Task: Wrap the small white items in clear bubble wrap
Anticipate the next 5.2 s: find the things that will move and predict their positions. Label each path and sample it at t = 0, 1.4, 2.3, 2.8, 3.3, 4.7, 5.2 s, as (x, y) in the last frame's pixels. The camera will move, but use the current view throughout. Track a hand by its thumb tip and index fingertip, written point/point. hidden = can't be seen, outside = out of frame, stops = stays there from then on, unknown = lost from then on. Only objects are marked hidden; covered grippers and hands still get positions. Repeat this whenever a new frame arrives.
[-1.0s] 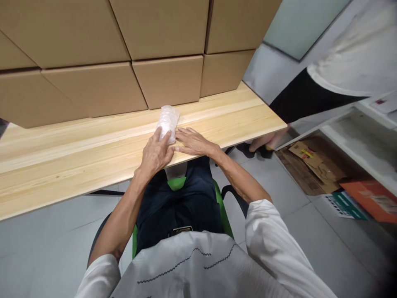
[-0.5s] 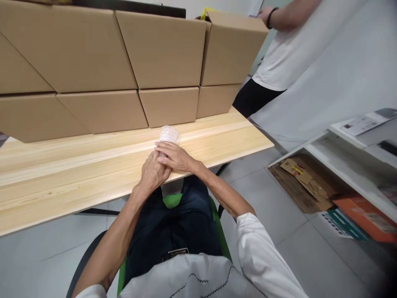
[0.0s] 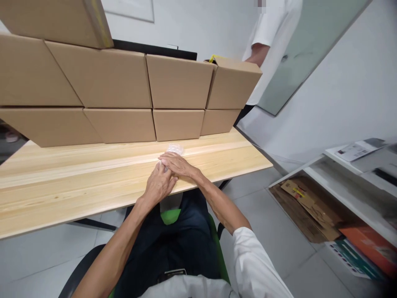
clear bubble wrap sheet: (174, 153) (170, 164) (172, 157) (172, 159) (178, 157) (167, 164) (169, 163)
left hand: (174, 177)/(173, 168) (179, 181)/(176, 165) (169, 165)/(165, 159) (177, 158)/(171, 144) (183, 157)/(179, 152) (178, 161)/(167, 155) (177, 155)/(170, 150)

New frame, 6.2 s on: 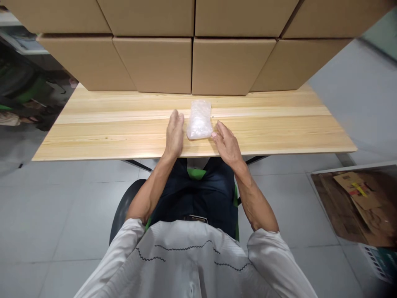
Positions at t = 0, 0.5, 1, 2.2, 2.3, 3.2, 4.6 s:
clear bubble wrap sheet: (200, 120) (201, 118) (202, 119) (203, 116) (203, 116) (203, 115) (206, 114)
left hand: (179, 115)/(178, 107) (198, 135)/(197, 125) (197, 135)/(194, 124) (201, 132)/(189, 115) (200, 133)/(190, 115) (196, 136)/(193, 116) (207, 143)/(198, 121)
right hand: (211, 133)/(212, 120) (204, 134)/(203, 121) unknown

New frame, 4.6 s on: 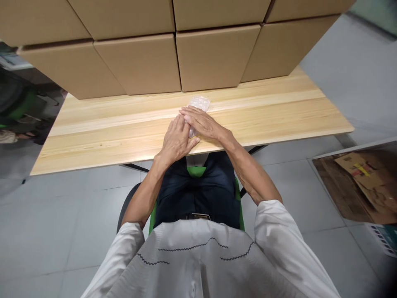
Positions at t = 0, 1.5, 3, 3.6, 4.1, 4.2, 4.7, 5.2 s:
clear bubble wrap sheet: (197, 111) (193, 116) (195, 111) (201, 106) (176, 103) (174, 105) (190, 113) (186, 120)
left hand: (201, 140)/(191, 119) (195, 145)/(193, 126) (196, 126)/(187, 116) (201, 118)/(191, 107) (174, 104)/(179, 107) (171, 104)/(178, 110) (190, 118)/(181, 108) (182, 121)/(179, 118)
right hand: (184, 117)/(174, 114) (197, 111)/(191, 103) (202, 133)/(199, 122) (193, 137)/(191, 119) (194, 144)/(185, 131) (193, 145)/(185, 133) (204, 140)/(189, 128) (172, 164)/(165, 140)

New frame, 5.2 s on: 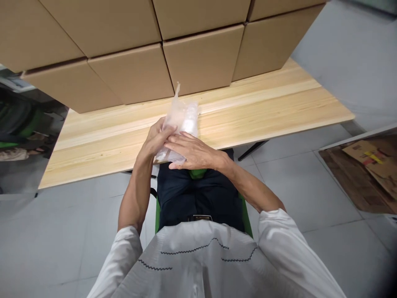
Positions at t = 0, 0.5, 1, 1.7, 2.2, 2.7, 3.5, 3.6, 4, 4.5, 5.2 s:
clear bubble wrap sheet: (181, 124) (186, 129) (198, 128) (192, 129) (195, 128) (204, 124) (208, 125) (208, 126) (210, 126) (212, 125) (214, 125)
small white rounded case: (188, 126) (194, 122) (209, 115) (211, 117) (216, 114) (217, 119) (217, 117) (218, 118) (210, 124) (205, 124) (201, 129)
left hand: (177, 125)/(174, 122) (167, 134)/(168, 123) unknown
right hand: (170, 168)/(161, 145) (211, 135)/(205, 133) (241, 136)/(239, 122) (220, 141)/(219, 125) (227, 124)/(223, 117) (249, 113)/(244, 117) (215, 124)/(212, 112) (215, 123)/(214, 111) (204, 130)/(201, 115) (196, 129)/(196, 118) (199, 120)/(195, 122)

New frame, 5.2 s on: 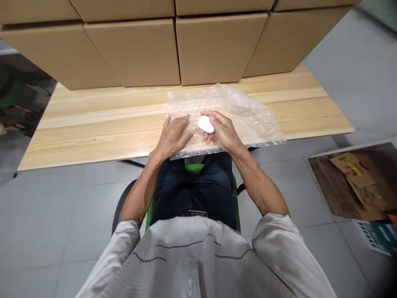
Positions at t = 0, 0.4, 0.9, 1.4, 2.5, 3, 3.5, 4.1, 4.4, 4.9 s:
clear bubble wrap sheet: (220, 121) (219, 120) (216, 116) (215, 110) (220, 107) stops
small white rounded case: (206, 124) (206, 123) (194, 128) (203, 130) (213, 134) stops
left hand: (192, 131)/(191, 117) (172, 135)/(176, 123) (184, 154)/(186, 138) (193, 142)/(197, 140) (207, 131)/(209, 132) (208, 131)/(209, 132) (211, 133)/(210, 133) (207, 140)/(215, 133) (207, 139)/(212, 130) (205, 137)/(212, 119)
right hand: (207, 113)/(201, 115) (202, 122)/(198, 114) (191, 126)/(186, 120) (203, 127)/(198, 125) (218, 136)/(215, 137) (231, 131)/(222, 131) (217, 141)/(208, 133) (214, 142)/(208, 132) (212, 142)/(207, 132) (205, 138)/(200, 129)

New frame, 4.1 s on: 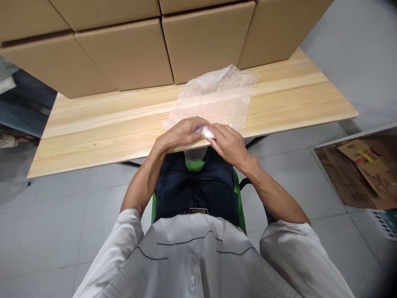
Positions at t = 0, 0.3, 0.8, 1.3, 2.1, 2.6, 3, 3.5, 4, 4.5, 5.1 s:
clear bubble wrap sheet: (213, 102) (212, 102) (212, 102) (210, 102) (208, 103) (202, 103) (203, 103) (201, 104) (203, 102) (203, 104) (210, 104)
small white rounded case: (208, 132) (210, 132) (208, 131) (214, 131) (215, 133) (214, 132) (214, 133) (213, 132) (218, 134) stops
left hand: (203, 137)/(210, 129) (202, 136)/(208, 126) (201, 134)/(207, 116) (197, 133)/(204, 118) (187, 135)/(184, 135) (182, 132)/(180, 133) (174, 131)/(174, 132) (156, 123)/(157, 117) (214, 141)/(217, 131) (215, 142)/(215, 133) (216, 140)/(214, 136)
right hand: (210, 138)/(204, 129) (208, 139)/(203, 129) (200, 135)/(195, 126) (210, 137)/(203, 124) (218, 135)/(205, 129) (217, 134)/(206, 128) (212, 140)/(206, 126) (212, 140)/(207, 125) (214, 142)/(208, 123) (217, 143)/(211, 126) (218, 140)/(214, 130)

